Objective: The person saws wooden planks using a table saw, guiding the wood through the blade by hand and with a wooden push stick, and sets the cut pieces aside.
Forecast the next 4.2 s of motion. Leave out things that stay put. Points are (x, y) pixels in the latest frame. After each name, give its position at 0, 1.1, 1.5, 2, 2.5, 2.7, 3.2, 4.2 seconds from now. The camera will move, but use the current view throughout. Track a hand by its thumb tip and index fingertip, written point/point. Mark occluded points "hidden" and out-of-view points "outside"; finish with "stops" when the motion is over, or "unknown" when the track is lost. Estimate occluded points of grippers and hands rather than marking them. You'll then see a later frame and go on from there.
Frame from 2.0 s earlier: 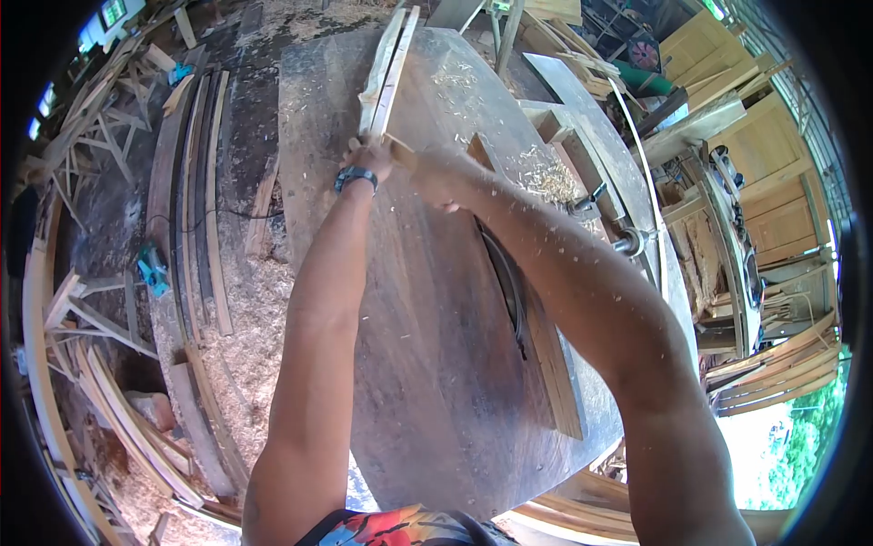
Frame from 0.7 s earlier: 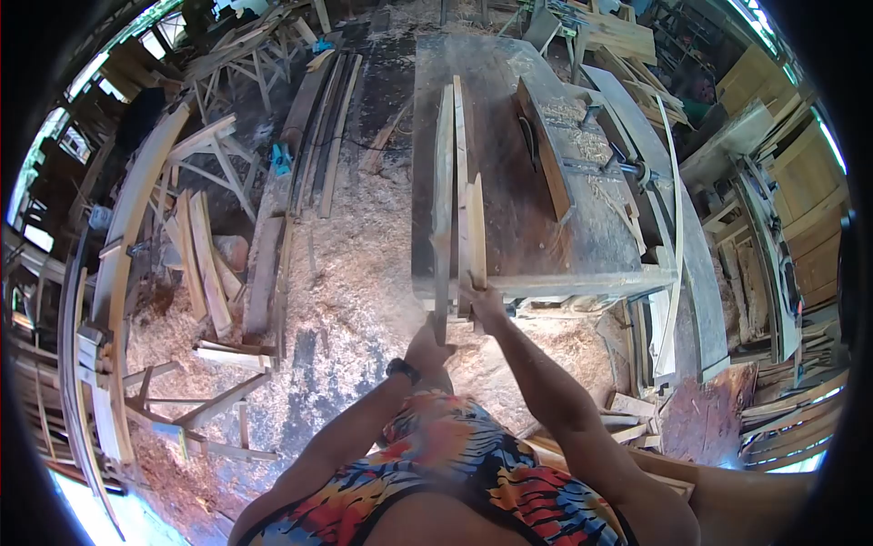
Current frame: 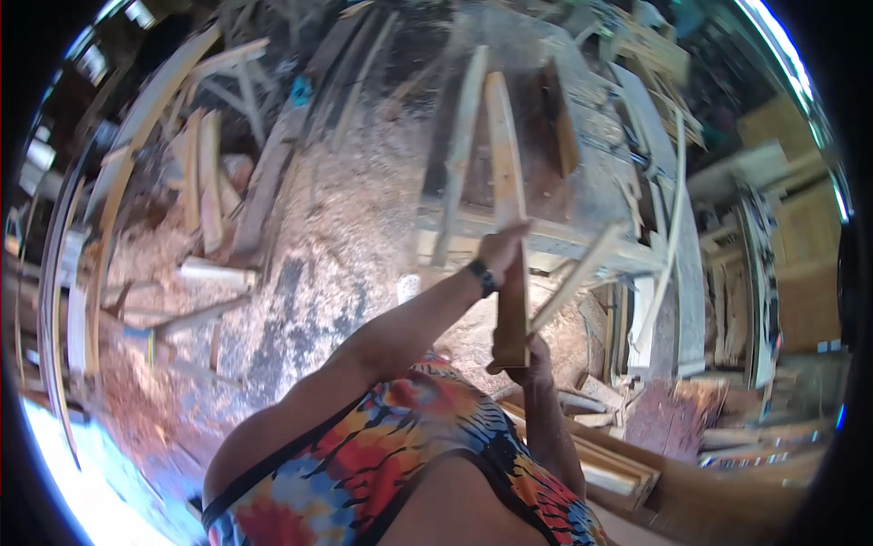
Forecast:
short wooden push stick: (578, 278) (404, 217) (341, 183) (357, 189) (379, 211) (431, 215) (515, 295) (526, 457)
straight pale sawn plank: (509, 212) (241, 271) (225, 289) (227, 272) (222, 259) stops
thin plank with wavy bark edge: (461, 150) (461, 150) (461, 150) (461, 150) (461, 150) (461, 150) (456, 146) (551, 257)
left hand: (525, 223)/(530, 234) (213, 264)/(220, 273) (199, 275)/(204, 285) (219, 260)/(222, 267) (278, 260)/(287, 257) (311, 269)/(320, 272) (451, 231)/(438, 230) (546, 229)/(557, 241)
right hand: (533, 335)/(504, 328) (383, 263)/(386, 268) (337, 239)/(342, 245) (349, 249)/(360, 255) (365, 267)/(375, 273) (396, 271)/(406, 272) (479, 312)/(478, 315) (520, 454)/(546, 441)

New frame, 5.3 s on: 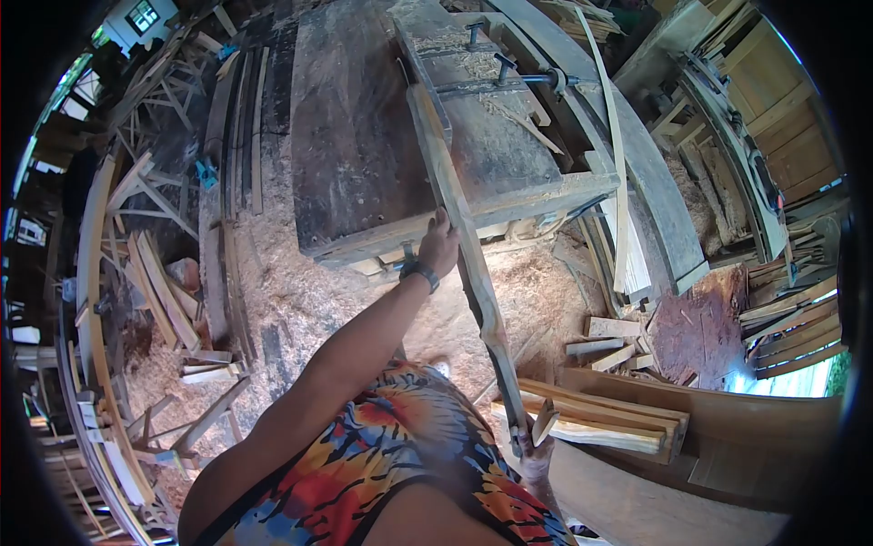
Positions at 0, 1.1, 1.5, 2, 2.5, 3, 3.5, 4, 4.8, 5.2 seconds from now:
short wooden push stick: (543, 423) (529, 345) (519, 319) (505, 267) (490, 225) (484, 206) (465, 164) (461, 167) (468, 116) (463, 116)
thin plank with wavy bark edge: (467, 246) (473, 201) (453, 158) (423, 126) (411, 124) (397, 103) (394, 93) (387, 82) (400, 90) (390, 77)
left hand: (456, 228)/(443, 209) (441, 178)/(429, 166) (434, 160)/(423, 147) (424, 133)/(416, 122) (422, 125)/(418, 115) (429, 141)/(419, 129) (415, 118)/(418, 112) (436, 143)/(422, 134) (430, 147)/(432, 136) (431, 147)/(432, 141)
right hand: (522, 427)/(522, 414) (512, 360)/(510, 364) (501, 336)/(498, 341) (486, 292)/(485, 289) (478, 254)/(474, 257) (473, 236)/(469, 242) (460, 190)/(460, 202) (459, 190)/(463, 199) (473, 147)/(491, 129) (449, 202)/(450, 165)

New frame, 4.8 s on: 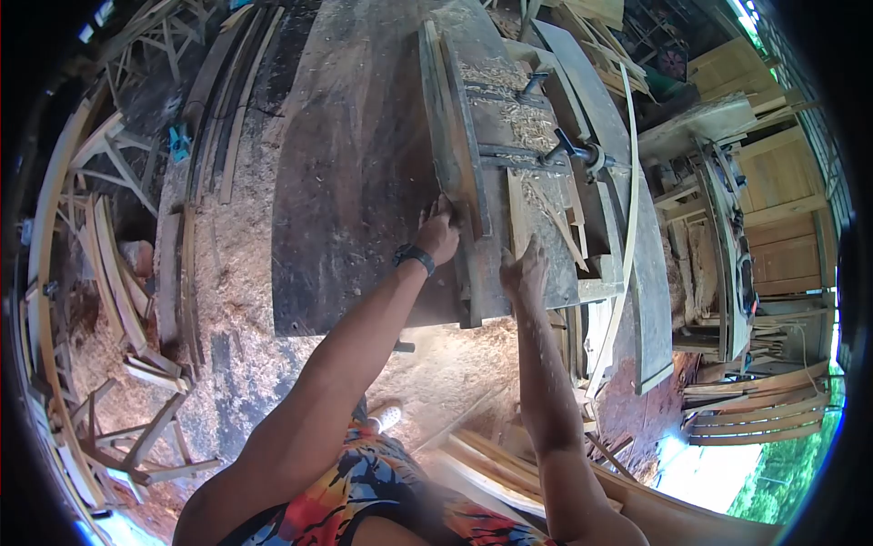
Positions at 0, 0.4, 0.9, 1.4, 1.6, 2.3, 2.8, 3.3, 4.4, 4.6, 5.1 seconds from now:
thin plank with wavy bark edge: (447, 171) (447, 162) (444, 147) (440, 131) (440, 127) (438, 111) (440, 118) (448, 126) (697, 493) (660, 477) (462, 403)
left hand: (451, 230)/(455, 211) (451, 229)/(452, 215) (448, 203)/(445, 201) (461, 223)/(461, 215) (458, 217)/(461, 218) (458, 199)/(461, 192) (463, 213)/(461, 211) (476, 234)/(466, 214) (623, 513)/(641, 472) (642, 513)/(629, 461) (480, 388)/(463, 389)
right hand: (505, 254)/(532, 237) (464, 322)/(476, 277) (465, 284)/(465, 244) (455, 269)/(458, 235) (448, 252)/(456, 214) (441, 230)/(446, 199) (449, 254)/(467, 259) (468, 262)/(484, 272) outside/(641, 516) (456, 514)/(513, 477) (449, 545)/(475, 524)

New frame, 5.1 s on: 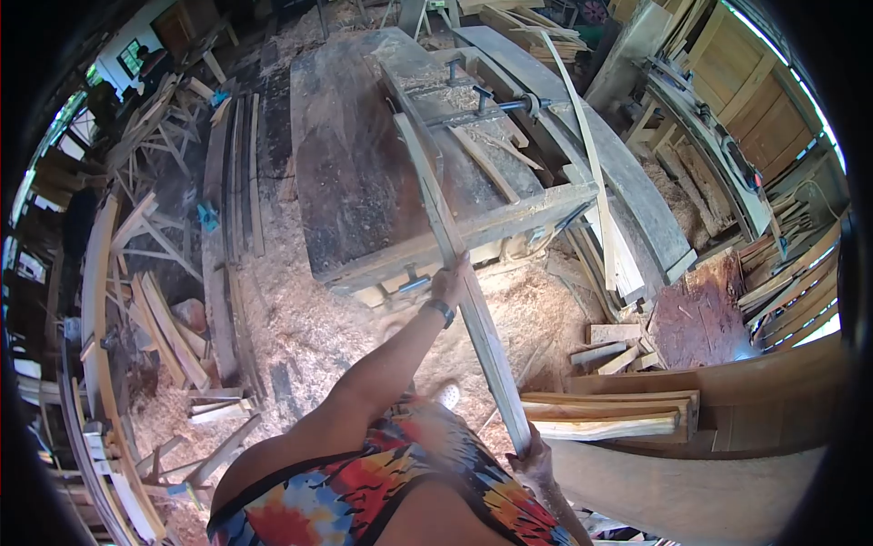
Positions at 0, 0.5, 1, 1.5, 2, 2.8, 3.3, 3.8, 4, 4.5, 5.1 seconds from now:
thin plank with wavy bark edge: (460, 273) (469, 269) (465, 257) (464, 251) (459, 236) (445, 206) (436, 191) (429, 178) (427, 173) (426, 170) (415, 151)
left hand: (467, 252)/(464, 274) (473, 266)/(454, 259) (474, 260)/(453, 255) (471, 249)/(458, 247) (463, 234)/(449, 234) (447, 199)/(427, 211) (438, 184)/(420, 197) (432, 168)/(413, 187) (429, 166)/(413, 181) (422, 175)/(418, 174) (415, 118)/(415, 138)
right hand: (507, 457)/(528, 422) (517, 433)/(533, 399) (520, 427)/(535, 392) (518, 418)/(534, 382) (510, 400)/(527, 365) (489, 354)/(505, 314) (479, 331)/(493, 289) (473, 311)/(484, 272) (470, 300)/(478, 261) (464, 290)/(474, 248) (462, 263)/(472, 209)

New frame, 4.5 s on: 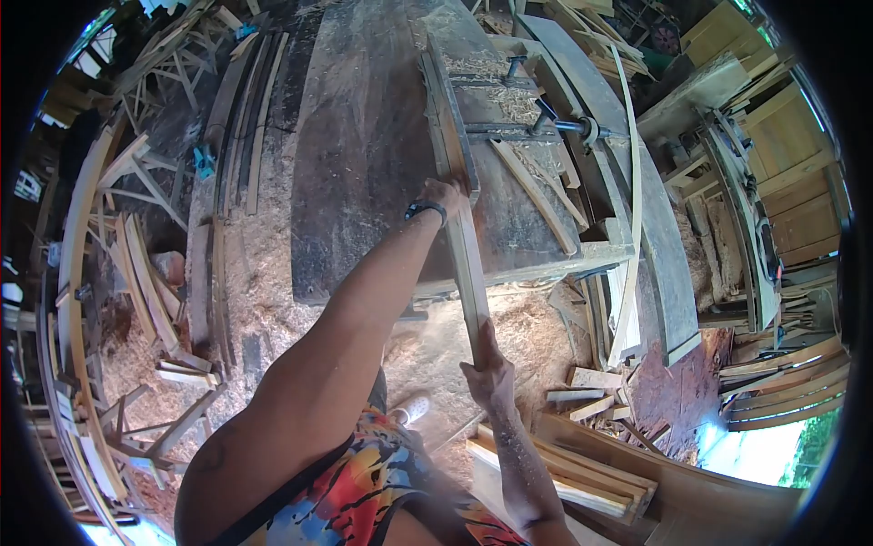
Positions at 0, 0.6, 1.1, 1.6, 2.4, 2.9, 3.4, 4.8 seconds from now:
thin plank with wavy bark edge: (454, 195) (452, 194) (225, 277) (108, 444) (137, 519) outside (132, 523) (366, 480)
straight sawn plank with grey streaks: hidden hidden (367, 183) (287, 289) (228, 383) (200, 370) (184, 364) (184, 364)
left hand: (446, 189)/(442, 185) (461, 137)/(453, 159) (264, 292)/(270, 285) (132, 430)/(130, 432) (143, 507)/(144, 509) (170, 539)/(175, 545) (135, 507)/(137, 512) (277, 478)/(271, 464)
right hand: (465, 370)/(489, 323) (475, 376)/(508, 320) (434, 457)/(442, 445) (363, 487)/(366, 482) (229, 470)/(240, 471) (193, 417)/(198, 410) (183, 396)/(173, 371) (413, 541)/(423, 530)

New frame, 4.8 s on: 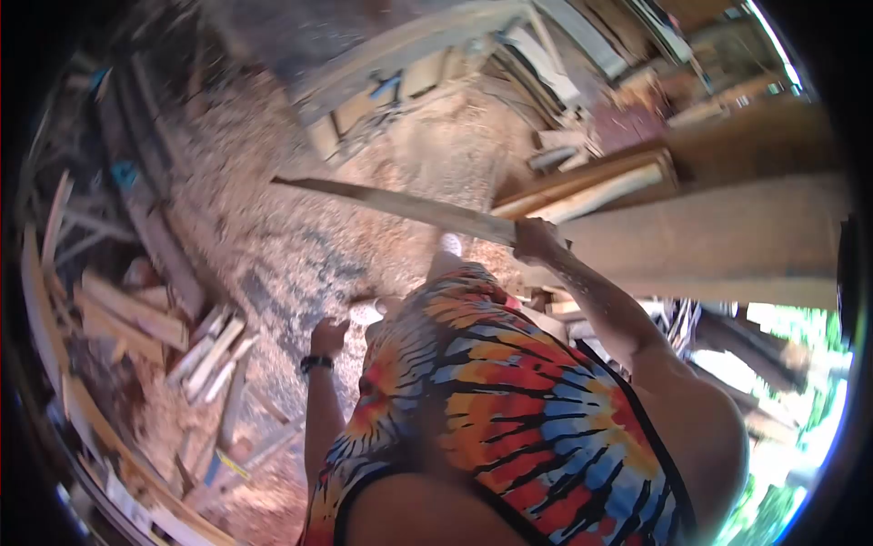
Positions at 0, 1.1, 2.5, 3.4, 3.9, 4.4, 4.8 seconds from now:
thin plank with wavy bark edge: (436, 214) (695, 351) hidden hidden hidden hidden hidden
thick rough wooden plank: (589, 194) (589, 194) (584, 161) (454, 58) (428, 119) (423, 98) (418, 91)
left hand: (348, 320)/(334, 319) (441, 201)/(429, 207) (535, 234)/(506, 199) (495, 92)/(487, 111) (459, 96)/(465, 122) (447, 63)/(426, 56) (438, 55)/(417, 43)
right hand: (524, 248)/(524, 232) (662, 359)/(669, 359) (706, 160)/(685, 136) (623, 228)/(631, 175) (573, 193)/(565, 170) (562, 171)/(555, 161) (555, 153)/(546, 144)

